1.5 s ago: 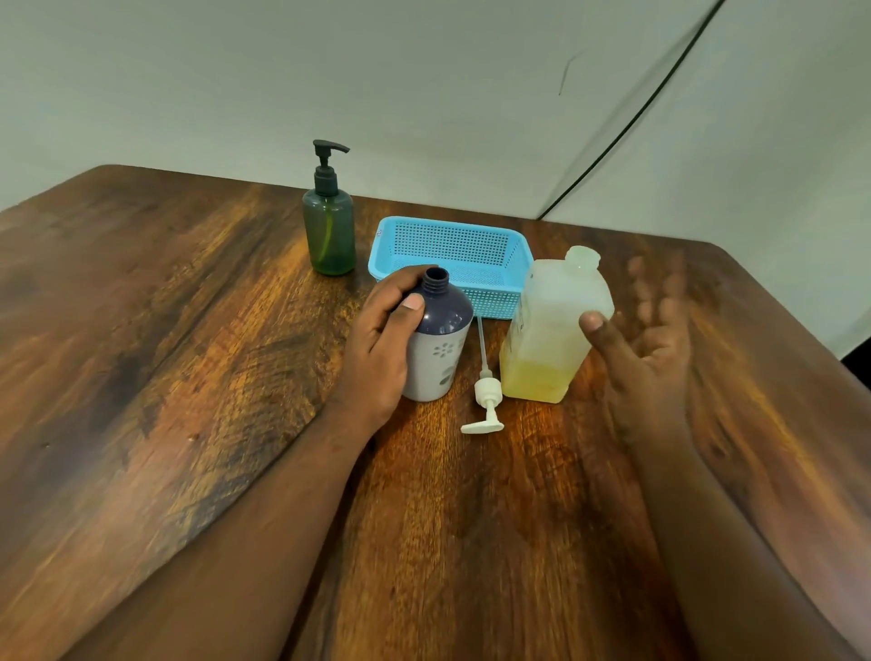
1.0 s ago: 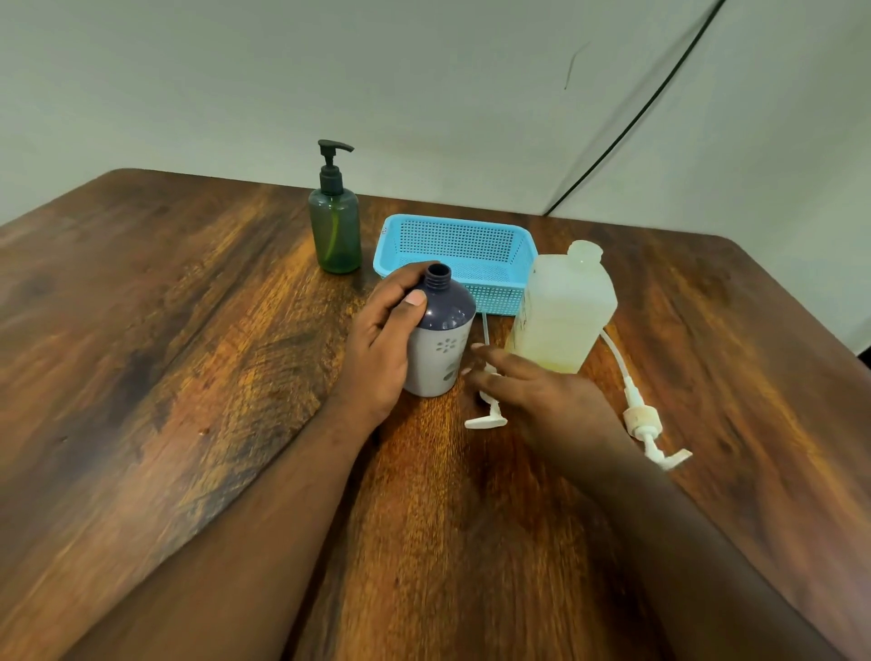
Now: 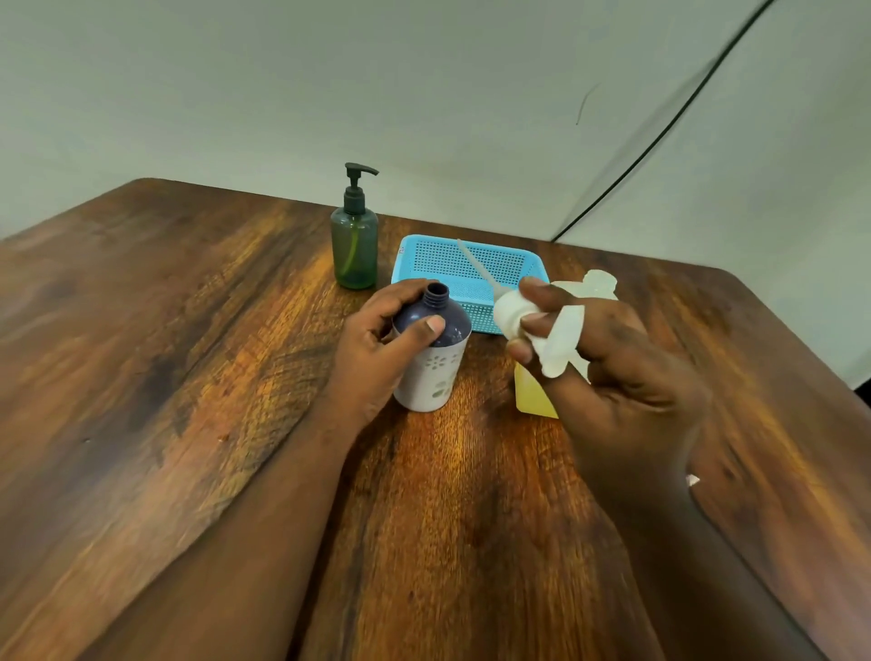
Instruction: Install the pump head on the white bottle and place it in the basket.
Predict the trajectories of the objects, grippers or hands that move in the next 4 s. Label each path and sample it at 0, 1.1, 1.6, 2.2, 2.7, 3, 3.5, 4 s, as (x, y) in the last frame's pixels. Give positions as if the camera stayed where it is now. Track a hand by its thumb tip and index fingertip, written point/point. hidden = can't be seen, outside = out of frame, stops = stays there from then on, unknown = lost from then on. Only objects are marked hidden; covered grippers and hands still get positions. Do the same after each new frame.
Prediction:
small white pump head: (517, 313) (446, 259) (438, 282) stops
left hand: (434, 321)/(431, 285) (438, 320)/(437, 280) (444, 331)/(420, 269) (440, 381)/(431, 309) (438, 381)/(430, 308) (438, 381)/(427, 309) (439, 382)/(428, 309) (439, 380)/(434, 310)
right hand: (527, 343)/(536, 305) (443, 237)/(435, 230) (424, 284)/(429, 266) (416, 301)/(428, 270) (414, 307)/(426, 264) (417, 299)/(456, 274) (423, 298)/(447, 276) (435, 294)/(442, 275)

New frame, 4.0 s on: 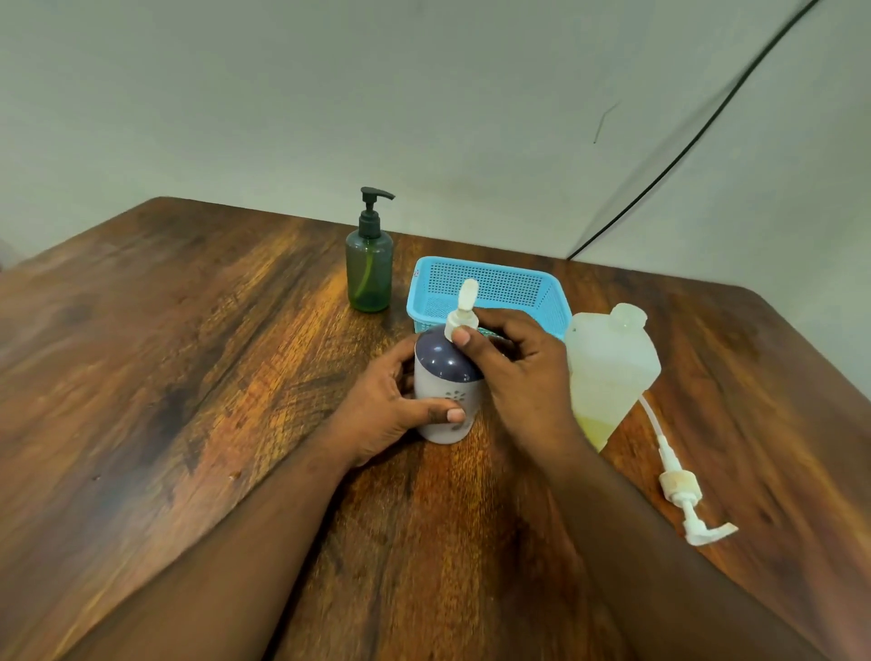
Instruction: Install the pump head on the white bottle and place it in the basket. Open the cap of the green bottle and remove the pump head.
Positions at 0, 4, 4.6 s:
white bottle with purple top: (448, 384) (537, 293) (537, 293)
small white pump head: (461, 322) hidden (551, 250)
left hand: (459, 415)/(452, 340) (321, 405)/(339, 336) (325, 402)/(341, 312)
right hand: (455, 327)/(463, 307) (394, 219)/(415, 169) (333, 250)/(360, 232)

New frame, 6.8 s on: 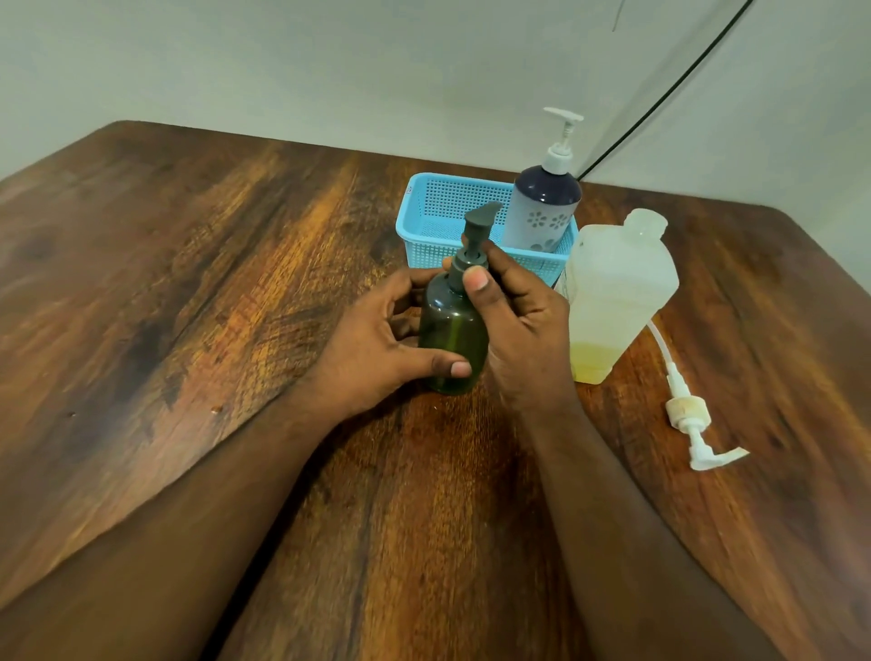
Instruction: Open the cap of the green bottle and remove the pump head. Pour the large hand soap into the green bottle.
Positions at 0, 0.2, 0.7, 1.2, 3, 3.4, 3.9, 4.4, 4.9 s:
dark green pump head with yellow tube: (468, 264) (467, 267) (466, 265) (465, 266) hidden (621, 180) (529, 328) (493, 379) (493, 379)
right hand: (469, 269)/(469, 233) (452, 283)/(487, 224) (466, 274)/(488, 239) (462, 278)/(474, 258) unknown

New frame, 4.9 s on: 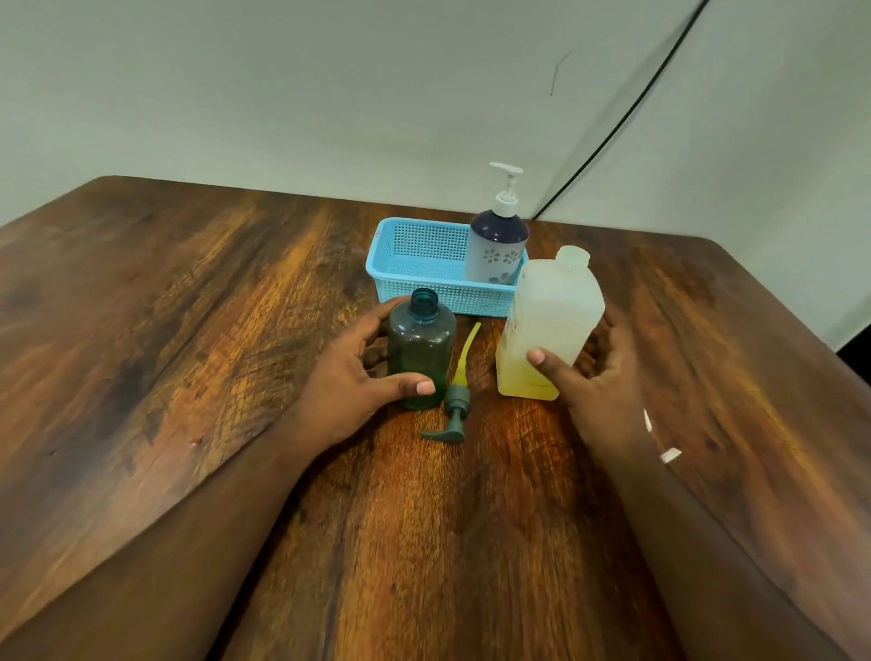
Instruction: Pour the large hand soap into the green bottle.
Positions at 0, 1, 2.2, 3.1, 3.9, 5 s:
large translucent hand soap bottle: (548, 324) (505, 296) (488, 273) stops
right hand: (532, 348)/(588, 302) (522, 334)/(526, 239) (523, 308)/(494, 208) stops

